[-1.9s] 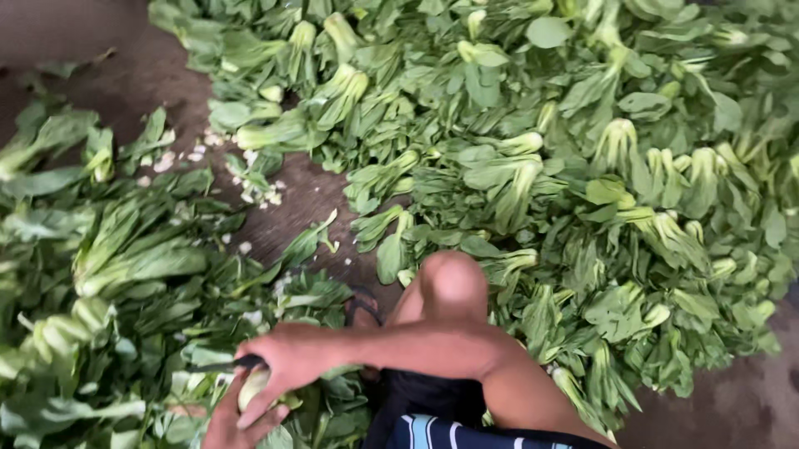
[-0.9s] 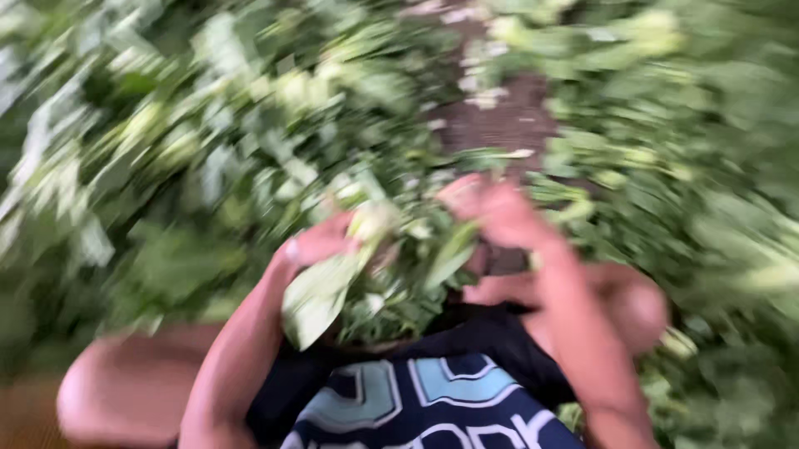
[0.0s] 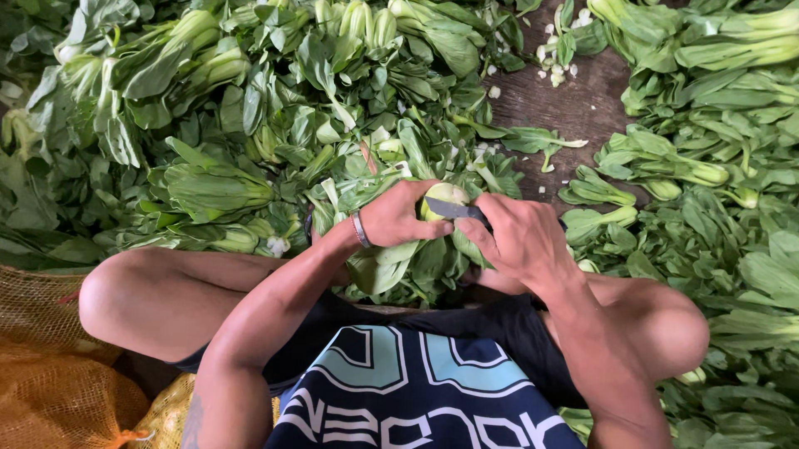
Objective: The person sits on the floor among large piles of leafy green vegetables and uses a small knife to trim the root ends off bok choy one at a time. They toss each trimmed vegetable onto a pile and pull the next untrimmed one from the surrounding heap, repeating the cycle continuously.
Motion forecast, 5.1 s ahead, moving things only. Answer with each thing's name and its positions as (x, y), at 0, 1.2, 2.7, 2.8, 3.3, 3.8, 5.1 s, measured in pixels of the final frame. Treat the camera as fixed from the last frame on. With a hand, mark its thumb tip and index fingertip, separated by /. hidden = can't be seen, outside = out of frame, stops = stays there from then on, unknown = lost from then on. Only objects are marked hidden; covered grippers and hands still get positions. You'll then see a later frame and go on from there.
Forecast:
small knife with dark handle: (462, 212) (503, 189) (477, 215) (477, 215) (508, 219) hidden (481, 211)
bok choy with broad pale leaves: (437, 215) (468, 230) (461, 205) (461, 205) (467, 222) hidden hidden
bok choy with thick bulb: (215, 190) (215, 190) (215, 190) (215, 190) (215, 190) (182, 197) (453, 185)
left hand: (447, 230)/(452, 203) (473, 226)/(476, 161) (465, 222)/(464, 197) (465, 222)/(462, 199) (469, 244)/(472, 211) (266, 171)/(258, 148) (455, 231)/(456, 174)
right hand: (460, 220)/(486, 215) (480, 205)/(476, 179) (472, 224)/(490, 206) (473, 227)/(491, 209) (482, 228)/(490, 198) (521, 213)/(518, 190) (484, 218)/(495, 204)

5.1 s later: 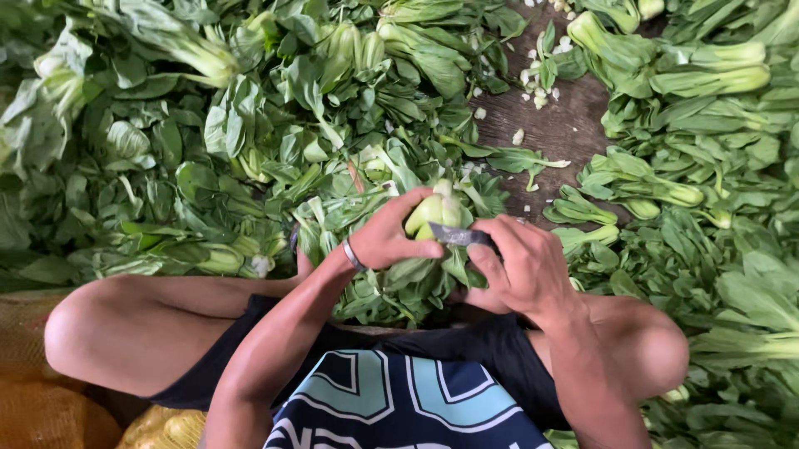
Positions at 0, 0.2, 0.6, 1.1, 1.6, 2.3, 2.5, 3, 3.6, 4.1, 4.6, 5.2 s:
small knife with dark handle: (464, 237) (460, 245) (461, 244) (487, 199) (488, 244) (493, 221) (488, 225) (491, 218) (505, 227) (450, 242) (451, 248) (477, 241)
bok choy with thick bulb: (434, 218) (444, 220) (431, 222) (433, 255) (440, 236) (459, 227) (458, 218) (460, 229) (467, 259) (429, 219) (432, 229) (431, 254)
left hand: (439, 255)/(441, 197) (441, 262)/(438, 199) (436, 257)/(429, 200) (441, 289)/(444, 226) (442, 273)/(439, 209) (435, 246)/(439, 206) (437, 239)/(433, 203) (435, 245)/(439, 211) (434, 271)/(444, 182) (444, 245)/(436, 201) (440, 251)/(429, 214) (445, 272)/(439, 219)
right hand: (468, 244)/(478, 230) (465, 253)/(479, 235) (461, 252)/(478, 235) (490, 215)/(499, 209) (448, 260)/(463, 218) (448, 248)/(469, 218) (443, 243)/(474, 224) (457, 241)/(457, 207) (482, 258)/(456, 233) (447, 250)/(466, 231) (452, 254)/(472, 241) (444, 264)/(458, 224)

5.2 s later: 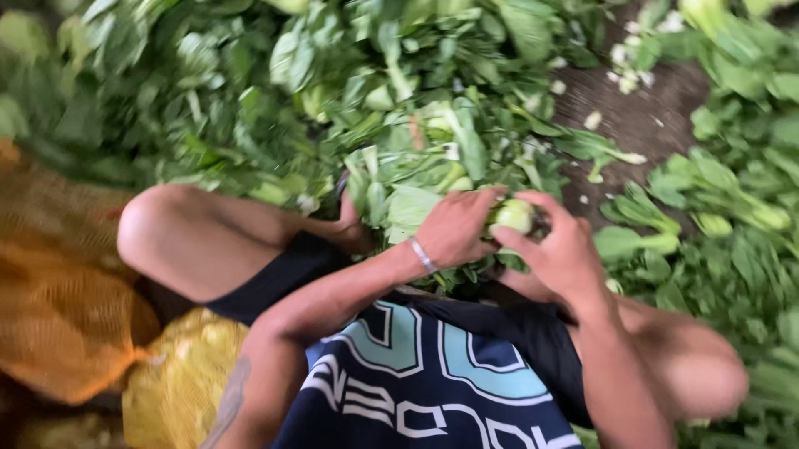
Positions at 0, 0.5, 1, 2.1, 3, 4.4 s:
small knife with dark handle: (539, 220) hidden hidden (567, 184) (567, 192) (540, 201)
slender bok choy: (245, 183) (245, 183) (245, 183) (487, 197) (528, 201) (502, 187)
left hand: (495, 245)/(501, 190) (358, 145)/(358, 133) (299, 174)/(294, 158) (478, 174)/(490, 150) (502, 175)/(506, 180) (519, 212)/(508, 159)
right hand: (499, 236)/(521, 198) (561, 241)/(569, 214) (575, 233)/(576, 215) (518, 203)/(545, 162) (535, 201)/(557, 165) (532, 206)/(552, 201)

